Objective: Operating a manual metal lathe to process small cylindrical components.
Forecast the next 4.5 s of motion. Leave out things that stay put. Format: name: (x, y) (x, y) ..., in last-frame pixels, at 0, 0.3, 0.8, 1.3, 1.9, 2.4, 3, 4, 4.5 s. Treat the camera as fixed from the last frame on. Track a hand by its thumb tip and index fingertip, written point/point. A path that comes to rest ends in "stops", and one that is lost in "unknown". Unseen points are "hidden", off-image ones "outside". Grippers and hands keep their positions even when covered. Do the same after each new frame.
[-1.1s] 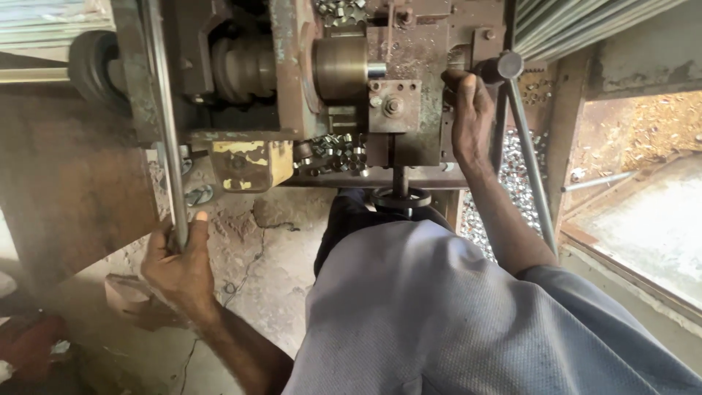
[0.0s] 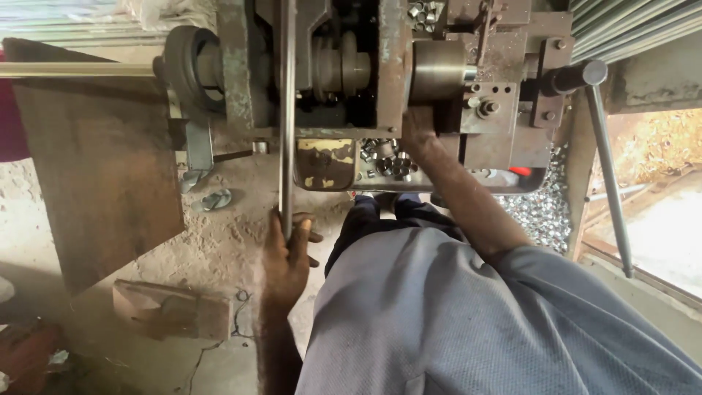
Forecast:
long steel lever: (287, 110) (286, 110) (287, 117) (289, 111) (283, 101) (259, 108) (268, 101) (249, 103) (232, 102)
round metal handwheel: (454, 201) (454, 201) (454, 201) (454, 201) (469, 209) (475, 200) stops
left hand: (305, 223)/(300, 213) (296, 225)/(292, 211) (297, 228)/(285, 204) (325, 231)/(296, 195) (250, 230)/(229, 227) (179, 264)/(162, 261) (202, 224)/(180, 257) (160, 254)/(169, 233) (124, 256)/(134, 236)
right hand: (400, 132)/(402, 112) (389, 114)/(394, 104) (402, 130)/(398, 112) (463, 262)/(463, 262) (485, 234)/(473, 233) (458, 209)/(456, 197) (471, 196)/(468, 187) (446, 207)/(442, 199) (435, 210)/(435, 205)

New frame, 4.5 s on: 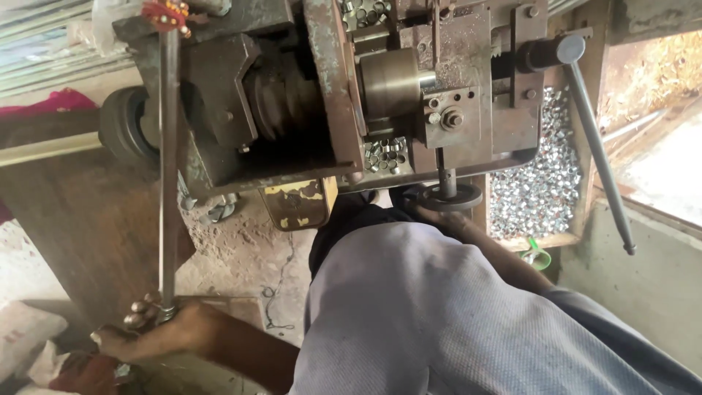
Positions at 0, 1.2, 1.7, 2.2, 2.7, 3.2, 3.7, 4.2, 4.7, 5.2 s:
left hand: (102, 346)/(110, 321) (89, 339)/(100, 321) (93, 342)/(102, 321) (92, 336)/(109, 316) (96, 340)/(107, 320) (94, 339)/(101, 318) (108, 336)/(91, 325) (100, 335)/(111, 314) (108, 341)/(109, 316) (95, 349)/(92, 326)
right hand: (414, 209)/(416, 201) (434, 226)/(428, 222) (424, 213)/(423, 209) (467, 204)/(444, 220) (489, 199)/(457, 207) (493, 197)/(466, 220) (497, 192)/(472, 220) (441, 203)/(438, 204) (447, 206)/(437, 197) (457, 217)/(450, 209)

